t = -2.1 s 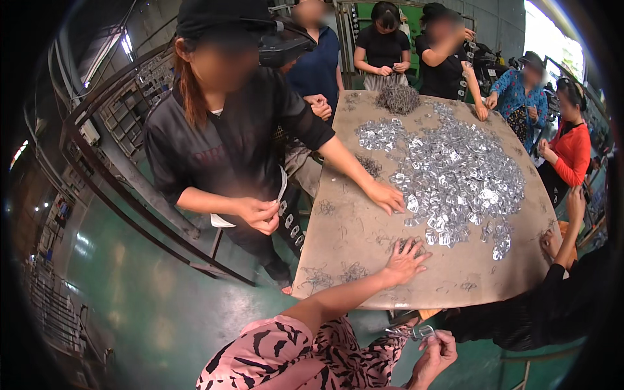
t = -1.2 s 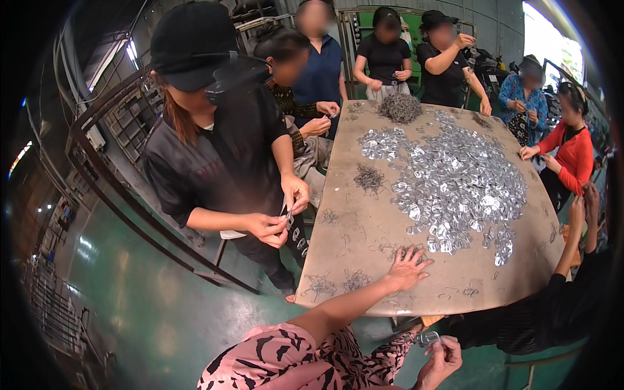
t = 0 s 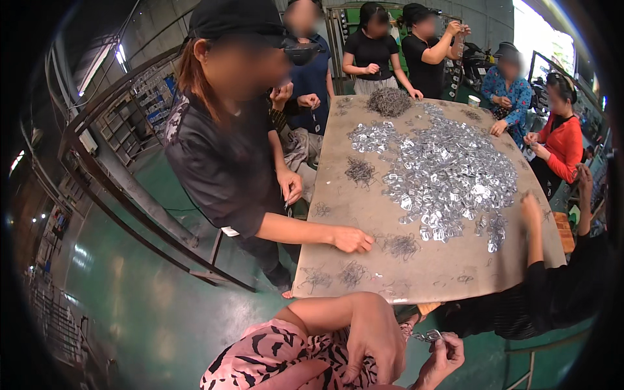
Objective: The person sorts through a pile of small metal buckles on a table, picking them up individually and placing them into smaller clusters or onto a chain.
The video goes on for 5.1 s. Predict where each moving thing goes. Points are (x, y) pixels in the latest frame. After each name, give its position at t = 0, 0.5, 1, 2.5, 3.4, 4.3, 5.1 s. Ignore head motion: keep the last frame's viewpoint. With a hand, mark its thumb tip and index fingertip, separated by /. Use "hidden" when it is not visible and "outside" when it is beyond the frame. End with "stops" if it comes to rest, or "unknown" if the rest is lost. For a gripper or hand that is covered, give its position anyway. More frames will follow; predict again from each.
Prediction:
chain of metal buckles: (429, 336) (428, 337) (430, 329) (465, 290) (432, 289) hidden (438, 263)
left hand: outside (407, 256)/(406, 249) (398, 249)/(408, 240) (404, 203)/(403, 199) (416, 233)/(414, 228) (416, 296)/(417, 294) (420, 298)/(422, 295)
right hand: (437, 341)/(443, 337) (439, 338)/(444, 335) (440, 333)/(445, 330) (475, 297)/(480, 294) (439, 293)/(443, 289) (460, 256)/(458, 251) (443, 265)/(445, 258)

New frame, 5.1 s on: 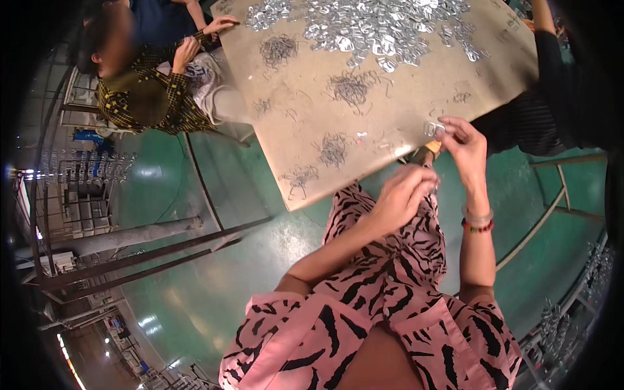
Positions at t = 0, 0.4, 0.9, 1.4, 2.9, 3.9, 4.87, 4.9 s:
chain of metal buckles: (434, 131) (453, 162) (437, 168) (447, 169) (435, 112) (430, 189) (453, 179) (455, 179)
left hand: (429, 184)/(430, 179) (441, 175)/(441, 167) (366, 119)/(363, 119) (437, 154)/(433, 146) (424, 182)/(425, 176) (292, 91)/(300, 83) (304, 170)/(297, 164) (304, 168)/(296, 162)
right hand: (441, 133)/(439, 122) (460, 171)/(464, 159) (454, 175)/(457, 168) (457, 171)/(457, 163) (440, 116)/(441, 108) (440, 192)/(443, 180) (470, 181)/(473, 172) (470, 182)/(474, 173)

